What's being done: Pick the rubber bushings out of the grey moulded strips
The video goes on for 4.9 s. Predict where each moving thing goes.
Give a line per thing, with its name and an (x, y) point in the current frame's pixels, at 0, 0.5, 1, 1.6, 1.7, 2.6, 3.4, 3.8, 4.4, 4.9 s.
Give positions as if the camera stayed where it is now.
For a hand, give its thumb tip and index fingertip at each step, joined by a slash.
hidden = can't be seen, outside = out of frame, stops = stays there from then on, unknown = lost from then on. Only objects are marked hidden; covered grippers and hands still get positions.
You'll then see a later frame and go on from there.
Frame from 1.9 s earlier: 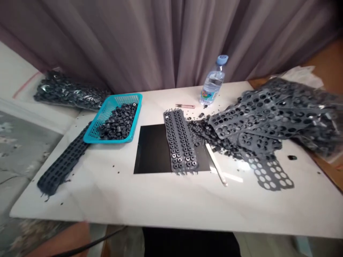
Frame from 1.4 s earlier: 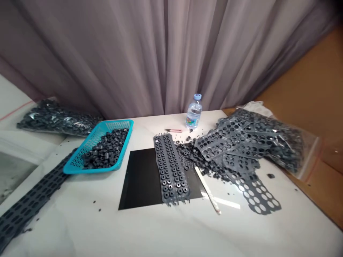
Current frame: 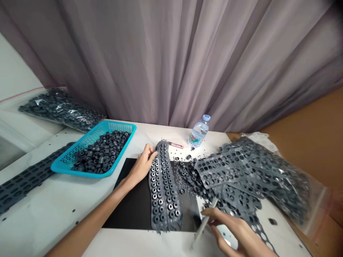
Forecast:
grey moulded strip of bushings: (163, 186) (152, 177) (151, 172) (150, 179) stops
white craft knife: (204, 223) (205, 211) (197, 206) (193, 222) (193, 222) (194, 224) (193, 227) (193, 223) (191, 218) (192, 223)
left hand: (156, 153)/(153, 154) (150, 150)/(148, 146) (163, 209)/(166, 202) (160, 209)/(164, 206) (160, 209)/(165, 206) (159, 207)/(164, 205) (160, 207)/(164, 206) (162, 204)/(164, 206) (160, 208)/(165, 206) (162, 208)/(164, 209)
right hand: (214, 228)/(202, 214) (192, 196)/(185, 199) (178, 200)/(181, 203) (170, 205)/(171, 207) (170, 207)/(171, 209) (171, 212)/(171, 214) (170, 212)/(172, 216) (171, 210)/(172, 214) (170, 207)/(172, 211) (171, 211)/(173, 215)

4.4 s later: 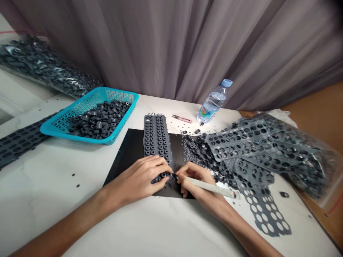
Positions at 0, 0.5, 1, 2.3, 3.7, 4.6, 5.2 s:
white craft knife: (205, 186) (205, 191) (216, 183) (212, 185) (216, 198) (220, 199) (218, 201)
dark rubber bushing: hidden (172, 178) (167, 163) (174, 167) (180, 171) (180, 173) (180, 175)
left hand: (167, 176)/(173, 175) (170, 176)/(171, 178) (166, 158)/(168, 159) (172, 165)/(179, 164) (182, 170)/(182, 170) (181, 169)/(182, 175) (183, 172)/(184, 177)
right hand: (179, 176)/(180, 180) (179, 179)/(181, 184) (186, 168)/(187, 171) (184, 167)/(186, 174) (186, 169)/(184, 178) (186, 173)/(183, 180) (184, 174)/(184, 183)

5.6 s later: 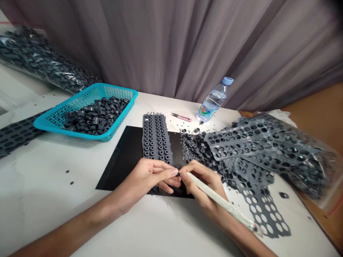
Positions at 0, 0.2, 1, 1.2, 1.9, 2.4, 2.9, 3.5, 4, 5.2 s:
white craft knife: (220, 201) (218, 201) (225, 195) (228, 190) (215, 198) (203, 190) (201, 195) (218, 183) (214, 187) (203, 198)
dark rubber bushing: (178, 173) (178, 174) (184, 168) (193, 158) hidden hidden hidden hidden hidden hidden
dark rubber bushing: hidden hidden hidden hidden (164, 178) (164, 178) (165, 171) (165, 163) (170, 167) (99, 105)
left hand: (181, 170)/(183, 174) (182, 171)/(183, 175) (182, 173)/(182, 171) (178, 171)/(179, 170) (162, 178)/(169, 180) (162, 179)/(166, 180) (166, 180)/(168, 185) (166, 159)/(169, 160) (169, 162)/(175, 162) (97, 104)/(102, 103)
right hand: (183, 173)/(182, 183) (181, 174)/(182, 183) (190, 168)/(188, 174) (201, 159)/(198, 162) (185, 175)/(185, 176) (177, 183)/(176, 183) (172, 182)/(176, 186) (185, 166)/(187, 170) (184, 169)/(185, 173) (178, 178)/(175, 182)

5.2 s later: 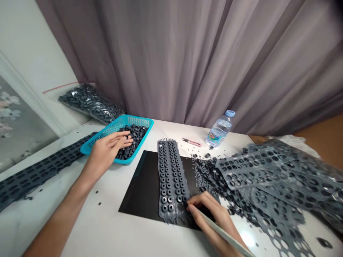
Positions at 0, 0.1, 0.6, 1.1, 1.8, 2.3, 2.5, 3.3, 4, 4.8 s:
grey moulded strip of bushings: (173, 180) (171, 180) (168, 189) (169, 191) (169, 191) (169, 191) (169, 191) (169, 191) (169, 191) (172, 185)
white craft knife: (221, 232) (219, 233) (210, 243) (221, 237) (223, 240) (223, 240) (225, 238) (231, 246) (228, 238) (222, 236)
dark rubber bushing: (129, 136) (124, 135) (155, 154) (168, 168) (173, 174) (174, 176) (174, 177) (181, 188) hidden hidden
dark rubber bushing: hidden hidden hidden hidden hidden hidden hidden hidden (179, 206) (180, 214)
left hand: (129, 136)/(130, 133) (128, 136)/(127, 133) (153, 154)/(159, 153) (165, 167)/(173, 165) (171, 173)/(179, 172) (175, 176)/(179, 173) (177, 180)/(177, 176) (181, 194)/(187, 188) (133, 144)/(134, 142) (180, 217)/(182, 215)
right hand: (193, 206)/(190, 210) (192, 207)/(189, 211) (184, 218)/(181, 226) (191, 210)/(191, 218) (190, 212)/(190, 220) (190, 211)/(189, 219) (192, 207)/(191, 215) (193, 213)/(191, 220) (192, 212)/(192, 222) (189, 216)/(190, 223)

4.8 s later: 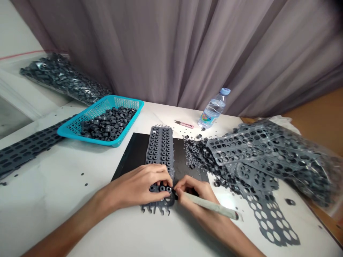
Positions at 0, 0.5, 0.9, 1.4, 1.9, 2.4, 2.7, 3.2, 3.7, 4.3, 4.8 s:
white craft knife: (207, 204) (207, 209) (221, 199) (216, 198) (215, 197) (214, 199) (212, 200) (216, 206) (202, 205) (200, 216) (212, 199)
dark rubber bushing: (169, 189) (160, 154) (172, 176) (174, 177) (175, 177) (171, 173) (161, 162) hidden hidden hidden hidden
dark rubber bushing: hidden hidden hidden hidden hidden hidden (163, 191) (163, 191) (163, 190) (162, 177) (161, 166)
left hand: (169, 191)/(171, 190) (163, 155)/(162, 158) (172, 169)/(177, 172) (173, 172)/(180, 172) (175, 174)/(178, 174) (172, 170)/(176, 170) (160, 155)/(164, 156) (106, 124)/(109, 120) (161, 191)/(165, 192) (166, 191)/(166, 194) (161, 162)/(164, 163)
right hand: (178, 190)/(178, 196) (178, 191)/(181, 199) (190, 174)/(189, 180) (187, 177)/(187, 182) (186, 177)/(186, 183) (185, 178)/(185, 184) (185, 178)/(185, 183) (184, 182)/(183, 186) (173, 192)/(175, 198) (172, 194)/(174, 201) (181, 182)/(181, 187)

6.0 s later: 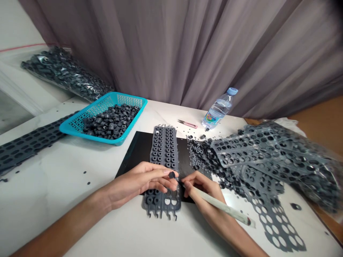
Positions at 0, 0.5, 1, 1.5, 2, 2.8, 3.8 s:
white craft knife: (219, 204) (220, 207) (213, 211) (189, 211) stops
pink thread snips: (188, 124) (188, 124) (188, 124) (188, 124) (186, 125) (187, 114) (185, 181)
left hand: (173, 170)/(179, 176) (174, 173)/(181, 176) (178, 176)/(181, 172) (177, 172)/(183, 173) (178, 177)/(183, 175) (179, 181)/(184, 179) (176, 174)/(182, 171)
right hand: (186, 182)/(186, 189) (188, 181)/(185, 186) (190, 179)/(185, 173) (197, 151)/(189, 142) (190, 127)/(190, 127) (191, 116)/(190, 115) (193, 192)/(186, 168)

